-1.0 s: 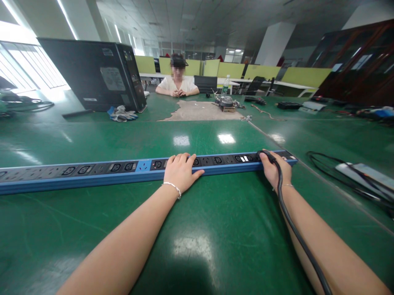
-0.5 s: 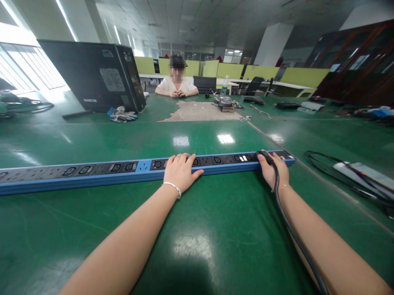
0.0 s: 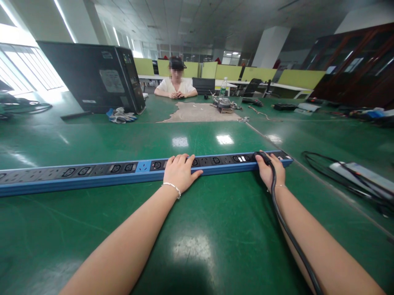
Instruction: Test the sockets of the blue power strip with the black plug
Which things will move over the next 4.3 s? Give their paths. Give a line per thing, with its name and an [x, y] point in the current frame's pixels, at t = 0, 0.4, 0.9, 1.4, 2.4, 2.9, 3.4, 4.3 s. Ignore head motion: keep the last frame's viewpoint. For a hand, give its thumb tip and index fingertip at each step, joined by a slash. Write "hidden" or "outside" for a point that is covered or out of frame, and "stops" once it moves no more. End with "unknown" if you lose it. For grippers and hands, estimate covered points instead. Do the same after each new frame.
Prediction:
black plug with cable: [260, 155] [262, 154] [231, 156] [230, 156] [229, 159] [229, 159] [229, 159] [239, 151]
left hand: [201, 171]/[195, 157] [202, 171]/[194, 157] [202, 171]/[195, 157] [202, 171]/[195, 157] [202, 171]/[195, 157] [190, 173]/[181, 156] [185, 174]/[180, 157] [184, 176]/[172, 153]
right hand: [258, 157]/[260, 153] [263, 153]/[262, 152] [233, 153]/[231, 154] [230, 155]/[229, 153] [227, 160]/[229, 155] [227, 160]/[229, 155] [227, 160]/[230, 155] [235, 154]/[236, 148]

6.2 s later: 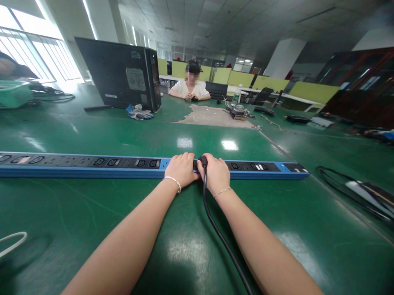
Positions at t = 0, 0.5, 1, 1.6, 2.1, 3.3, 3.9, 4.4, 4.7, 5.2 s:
black plug with cable: [203, 161] [203, 162] [203, 164] [206, 169] [205, 168] [205, 168] [165, 145] [162, 159] [163, 161] [165, 165]
left hand: [198, 168]/[194, 158] [198, 168]/[195, 158] [199, 170]/[194, 158] [203, 174]/[212, 160] [203, 169]/[211, 161] [204, 168]/[210, 162] [172, 149]/[172, 140] [166, 161]/[168, 154] [167, 163]/[170, 155] [168, 167]/[172, 159]
right hand: [200, 161]/[202, 159] [200, 163]/[203, 160] [200, 165]/[203, 161] [210, 175]/[208, 161] stops

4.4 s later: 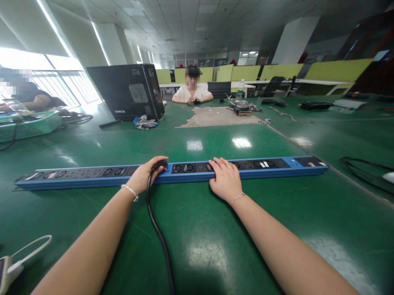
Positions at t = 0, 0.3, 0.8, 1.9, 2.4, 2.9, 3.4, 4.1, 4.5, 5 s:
black plug with cable: [161, 165] [162, 167] [164, 170] [164, 172] [133, 157] [125, 167] [128, 170] [124, 175] [125, 172] [125, 172]
left hand: [164, 166]/[167, 159] [165, 168]/[169, 161] [167, 172]/[172, 164] [170, 171]/[172, 166] [138, 159]/[138, 151] [131, 168]/[132, 162] [131, 172]/[136, 163] [133, 166]/[128, 168] stops

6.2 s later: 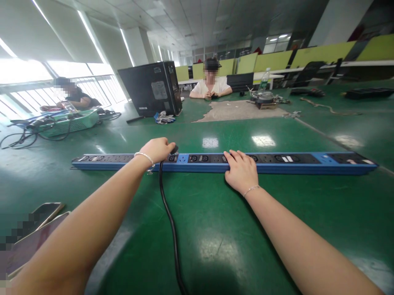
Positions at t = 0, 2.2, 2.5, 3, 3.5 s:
black plug with cable: [172, 150] [179, 159] [177, 159] [180, 151] [211, 153]
left hand: [174, 143]/[167, 151] [185, 154]/[179, 156] [184, 155]/[178, 157] [183, 147]/[178, 152] [216, 149]/[209, 156]

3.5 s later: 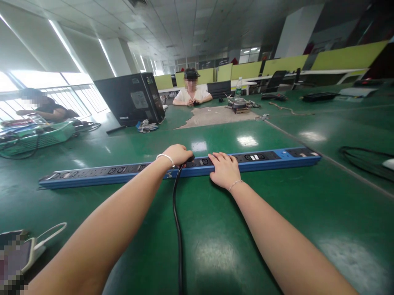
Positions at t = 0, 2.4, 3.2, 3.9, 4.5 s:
right hand: [214, 170]/[209, 156] [199, 172]/[197, 154] [192, 162]/[192, 160] stops

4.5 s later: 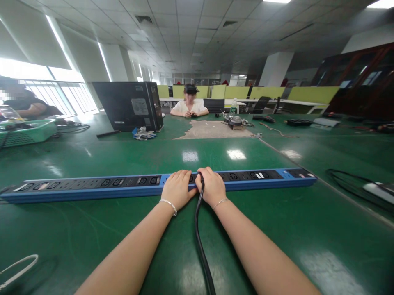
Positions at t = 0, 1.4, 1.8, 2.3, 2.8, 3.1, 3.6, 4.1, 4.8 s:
black plug with cable: [200, 176] [202, 176] [202, 176] [209, 167] [253, 172] [252, 172] [248, 173] stops
right hand: [199, 175]/[197, 173] [200, 174]/[200, 171] [199, 174]/[202, 172] [207, 164]/[209, 165] [254, 167]/[255, 170] [251, 168]/[252, 169] [247, 169]/[249, 171] [247, 170]/[248, 173] [245, 175]/[245, 172]

